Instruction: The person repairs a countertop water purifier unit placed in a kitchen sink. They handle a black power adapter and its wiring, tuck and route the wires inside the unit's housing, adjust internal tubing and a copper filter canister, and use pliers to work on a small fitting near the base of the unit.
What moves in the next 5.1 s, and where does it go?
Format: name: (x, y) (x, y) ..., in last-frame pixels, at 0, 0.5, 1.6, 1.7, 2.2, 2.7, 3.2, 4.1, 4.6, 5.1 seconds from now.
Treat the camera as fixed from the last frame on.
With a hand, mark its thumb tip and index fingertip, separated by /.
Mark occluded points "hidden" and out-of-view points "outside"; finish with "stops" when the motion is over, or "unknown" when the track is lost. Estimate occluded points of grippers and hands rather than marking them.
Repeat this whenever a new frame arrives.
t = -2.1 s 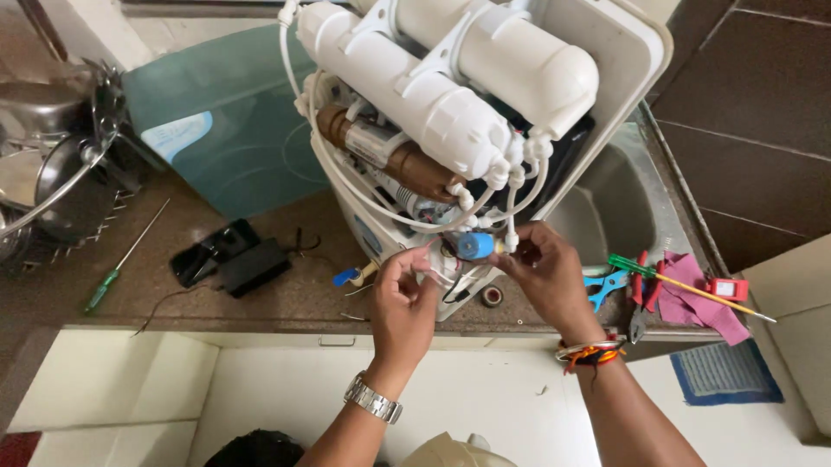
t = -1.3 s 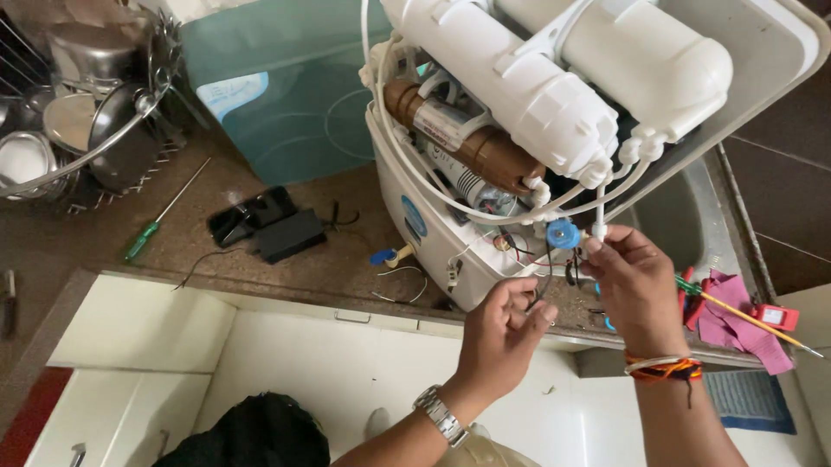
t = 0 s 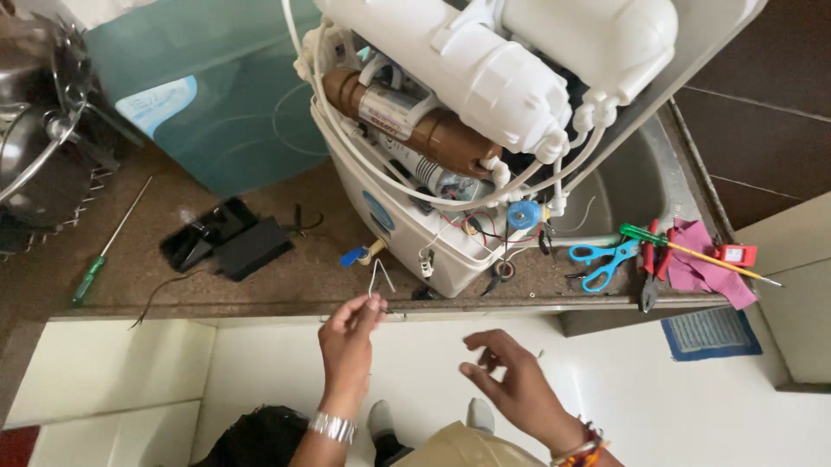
copper filter canister: (409, 125) (409, 125) (409, 125) (409, 125) (409, 125) (409, 125) (409, 125) (409, 125) (409, 125) (413, 104)
white wire with gray terminal: (379, 272) (387, 294) (422, 244) (441, 248) (507, 269) (475, 268) (472, 264) (479, 252) (500, 263) (484, 199)
white wire with small switch: (426, 263) (426, 263) (447, 289) (449, 291) (498, 321) (472, 316) (462, 329) (458, 306) (454, 294) (450, 281)
left hand: (376, 304)/(379, 299) (366, 332)/(381, 336) (443, 243)/(431, 236) (450, 246)/(445, 242) (509, 270)/(504, 279) (477, 270)/(474, 275) (466, 273)/(465, 281) (468, 266)/(468, 271) (479, 263)/(493, 256) (399, 116)/(417, 121)
right hand: (463, 368)/(468, 343) (441, 396)/(439, 388) (487, 405)/(485, 403) (489, 404)/(488, 403) (514, 389)/(511, 387) (529, 364)/(523, 361) (563, 345)/(557, 340) (583, 306)/(578, 295) (489, 314)/(487, 282) (487, 200)/(519, 165)

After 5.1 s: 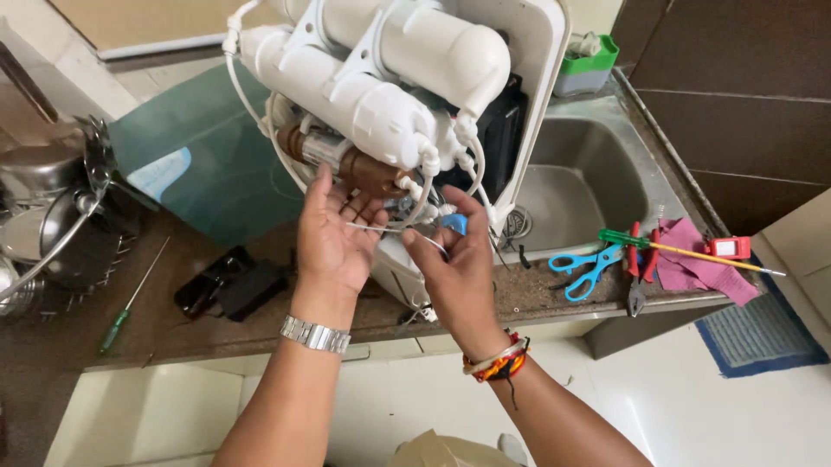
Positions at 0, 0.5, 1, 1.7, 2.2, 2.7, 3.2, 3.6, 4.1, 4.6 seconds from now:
copper filter canister: (340, 160) (326, 173) (320, 196) (333, 204) stops
white wire with gray terminal: (396, 232) (357, 250) (364, 302) (444, 295) (433, 317) (438, 323) (397, 263) (409, 264) (408, 281) (413, 297)
left hand: (327, 172)/(355, 172) (302, 144)/(331, 143) (311, 178)/(320, 180) (317, 168)/(327, 164) (329, 178)/(344, 166) (343, 184)/(348, 182) (345, 189)/(353, 183) (349, 187)/(353, 186) (346, 198)/(355, 191) (343, 189)/(347, 179)
right hand: (408, 233)/(438, 197) (380, 244)/(377, 188) (382, 275)/(389, 226) (408, 287)/(410, 260) (402, 306)/(409, 286) (412, 314)/(421, 296) (393, 278)/(408, 264) (406, 272)/(408, 273) (395, 275)/(405, 261) (402, 292)/(412, 272)

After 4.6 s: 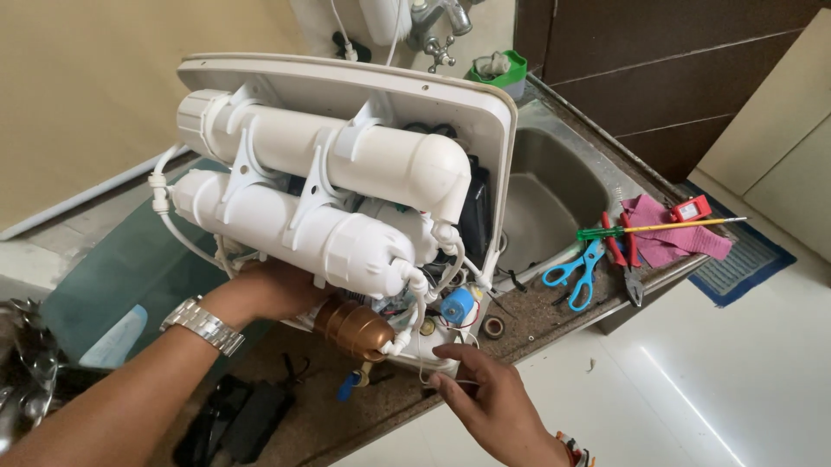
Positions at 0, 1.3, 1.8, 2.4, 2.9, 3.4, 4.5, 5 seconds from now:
white wire with gray terminal: (448, 380) (479, 376) (454, 373) (450, 394) (518, 309) (561, 276) (617, 254) (533, 292)
left hand: (336, 288)/(335, 274) (332, 272)/(337, 262) (324, 287)/(327, 265) (387, 291)/(375, 291) (365, 278)/(371, 274) (370, 283)/(379, 272) (392, 275)/(395, 274) (385, 283)/(388, 283)
right hand: (436, 381)/(436, 352) (407, 301)/(419, 313) (401, 279)/(386, 294) (414, 280)/(381, 297) (536, 296)/(500, 282) (586, 285)/(559, 272) (627, 264)/(607, 259) (548, 302)/(541, 291)

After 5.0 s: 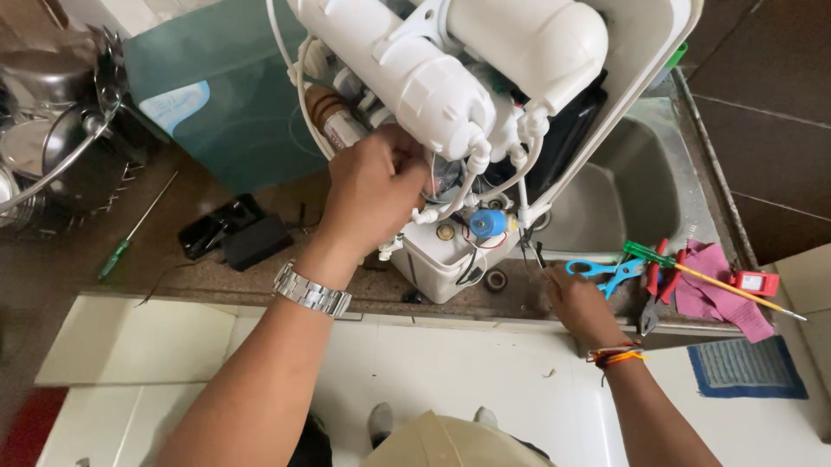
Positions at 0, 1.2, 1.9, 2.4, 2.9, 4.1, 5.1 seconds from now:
blue scissors: (610, 274) (610, 274) (610, 274) (610, 274) (610, 274) (610, 274) (626, 282)
white wire with gray terminal: (543, 266) (530, 266) (555, 309) stops
left hand: (422, 159)/(423, 163) (372, 102)/(381, 114) (380, 144)/(390, 130) (437, 193)/(443, 196) (447, 177)/(449, 169) (474, 159)/(475, 150) (444, 170)/(439, 161)
right hand: (550, 285)/(549, 273) (546, 289)/(542, 269) (557, 324)/(563, 300) (664, 342)/(679, 332) (590, 277)/(619, 277) (574, 274)/(587, 266) (609, 264)/(616, 283)

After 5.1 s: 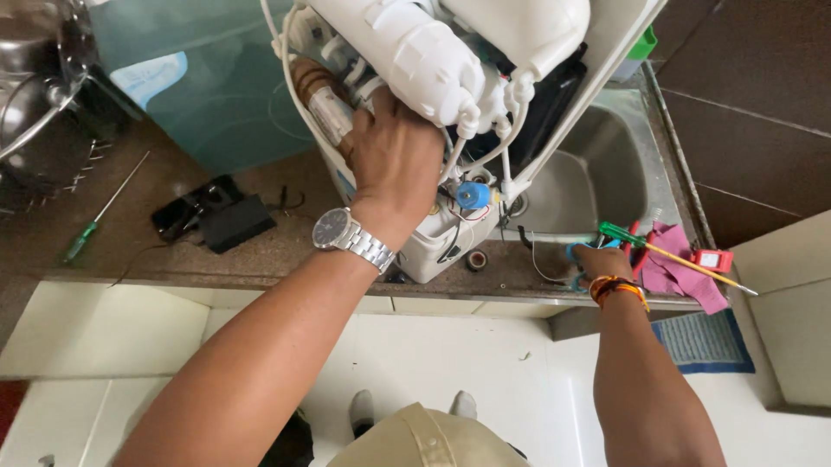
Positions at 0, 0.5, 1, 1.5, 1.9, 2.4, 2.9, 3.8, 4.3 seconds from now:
blue scissors: (591, 252) (581, 281) (594, 303) (642, 272) (634, 277) (521, 199) (489, 172) (466, 159) (470, 164)
left hand: (425, 141)/(420, 133) (425, 152)/(422, 146) (429, 148)/(415, 141) (427, 135)/(417, 140) (418, 145)/(415, 146) (417, 127)/(412, 119) (399, 118)/(409, 111) (394, 120)/(405, 117) (394, 121)/(407, 121)
right hand: (575, 247)/(581, 265) (574, 289)/(582, 302) (596, 314)/(573, 320) (658, 290)/(619, 296) (699, 314)/(644, 324) (564, 217)/(546, 255) (529, 181)/(518, 225) (500, 167)/(498, 203) (497, 183)/(502, 212)

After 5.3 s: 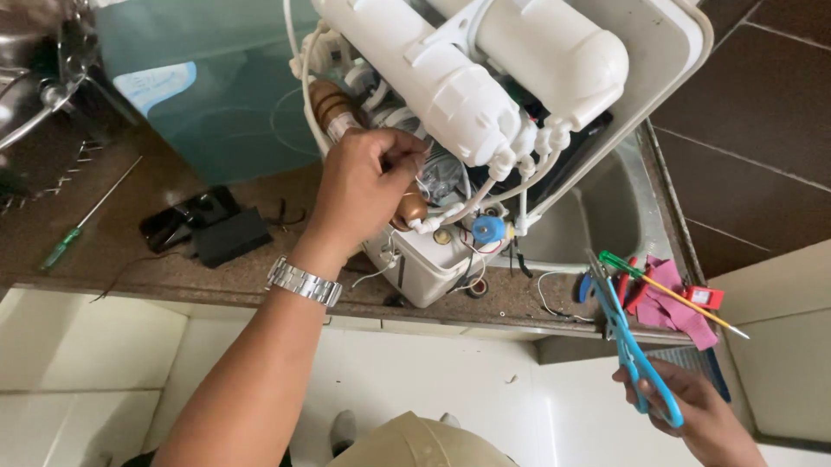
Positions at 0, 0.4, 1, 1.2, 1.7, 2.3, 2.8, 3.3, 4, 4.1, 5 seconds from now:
blue scissors: (626, 340) (583, 286) (561, 291) stops
white wire with gray terminal: (547, 301) (547, 301) (547, 301) (547, 301) (547, 301) (547, 301) (547, 301) (547, 301) (558, 301) (560, 302) (454, 367)
white wire with small switch: (390, 259) (393, 260) (380, 264) (369, 266) (396, 381) (465, 397) (417, 401) (403, 407) (375, 415) (379, 415) (435, 348)
left hand: (421, 158)/(423, 148) (427, 158)/(427, 150) (426, 168)/(428, 168) (425, 170)/(424, 167) (394, 192)/(406, 174) (407, 298)/(421, 282) (404, 373)/(426, 373) (341, 343)/(353, 351) (335, 338)/(353, 353) (339, 338)/(355, 352) (397, 302)/(424, 297)
right hand: (635, 382)/(625, 381) (572, 303)/(600, 308) (399, 250)/(410, 230) (400, 225)/(399, 226) (409, 352)/(410, 362) (477, 398)/(473, 398) (419, 422)/(413, 422) (450, 408)/(436, 374) (576, 290)/(568, 294) (577, 292)/(572, 294) (451, 346)/(437, 332)

